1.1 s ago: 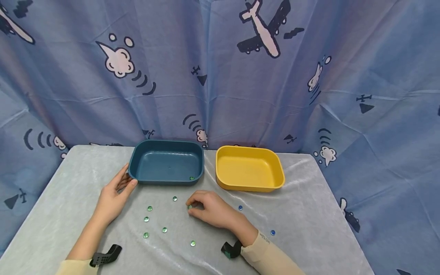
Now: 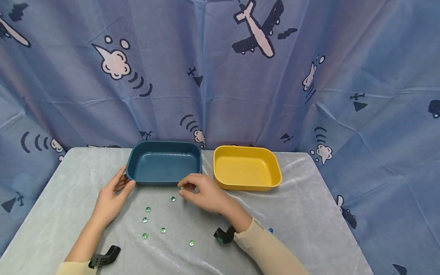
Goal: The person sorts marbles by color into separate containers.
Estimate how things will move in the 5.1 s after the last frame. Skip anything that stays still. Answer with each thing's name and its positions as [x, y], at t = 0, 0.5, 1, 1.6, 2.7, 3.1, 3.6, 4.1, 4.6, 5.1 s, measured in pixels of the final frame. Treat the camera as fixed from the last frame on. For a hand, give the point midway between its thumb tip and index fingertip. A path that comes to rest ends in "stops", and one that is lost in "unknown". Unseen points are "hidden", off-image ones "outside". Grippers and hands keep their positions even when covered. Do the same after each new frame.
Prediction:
green glass marble: [181, 189] [180, 177] [181, 166] [186, 161] [168, 175] stops
right hand: [186, 190] [185, 178] [187, 167] [192, 162] [188, 168] [185, 174] [180, 183] [178, 192] [177, 196] [178, 197]

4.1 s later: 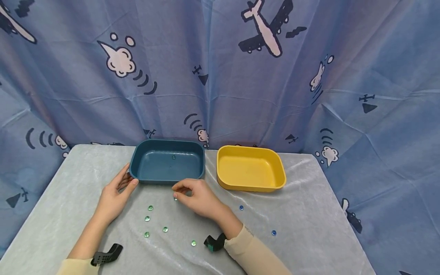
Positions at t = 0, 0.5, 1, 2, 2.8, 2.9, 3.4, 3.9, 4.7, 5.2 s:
green glass marble: [175, 199] [175, 199] [175, 199] [176, 198] [175, 198] [175, 199] [172, 199] [172, 194] [177, 174] [185, 164]
right hand: [181, 192] [180, 196] [181, 197] [181, 198] [181, 199] [180, 199] [178, 200] [178, 195] [183, 175] [190, 166]

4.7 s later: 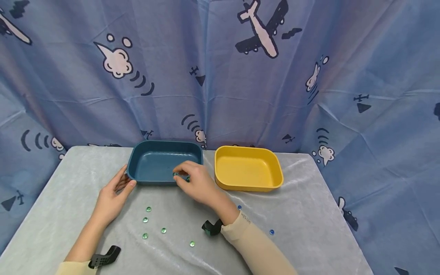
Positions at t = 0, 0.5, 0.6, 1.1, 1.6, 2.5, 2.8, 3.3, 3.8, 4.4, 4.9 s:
green glass marble: [175, 174] [183, 165] [183, 164] [185, 175] stops
right hand: [181, 175] [188, 166] [189, 165] [191, 163] [192, 164] [193, 171] [195, 178] [198, 191] [200, 211] [198, 232] [198, 238]

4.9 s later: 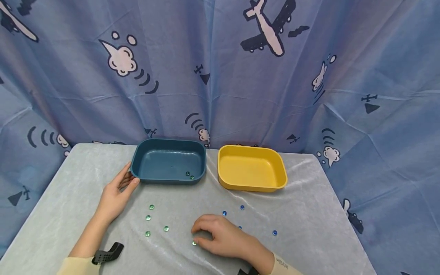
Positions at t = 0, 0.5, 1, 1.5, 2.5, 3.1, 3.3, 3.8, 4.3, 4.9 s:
green glass marble: [195, 243] [195, 243] [194, 242] [194, 241] [190, 234] [189, 219] [189, 216] [188, 206] [187, 193] [189, 172]
right hand: [200, 237] [200, 243] [201, 243] [201, 243] [197, 236] [196, 222] [196, 218] [196, 207] [194, 194] [196, 173]

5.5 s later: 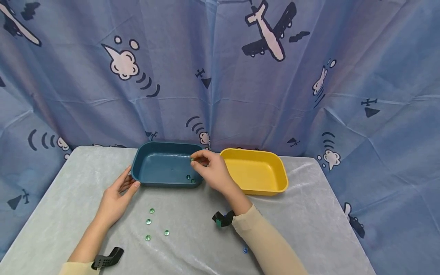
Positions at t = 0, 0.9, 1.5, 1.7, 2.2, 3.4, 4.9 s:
green glass marble: [192, 159] [191, 152] [190, 173] [190, 173] hidden hidden hidden
right hand: [199, 160] [198, 153] [198, 153] [198, 153] [197, 155] [176, 174] [157, 200]

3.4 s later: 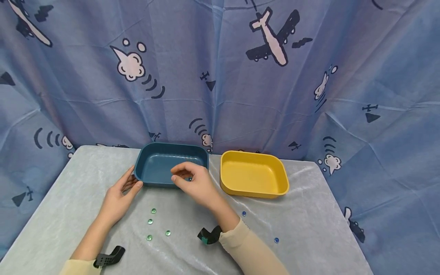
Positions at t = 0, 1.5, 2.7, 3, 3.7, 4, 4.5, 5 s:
right hand: [179, 175] [159, 200] [159, 206] [159, 208] stops

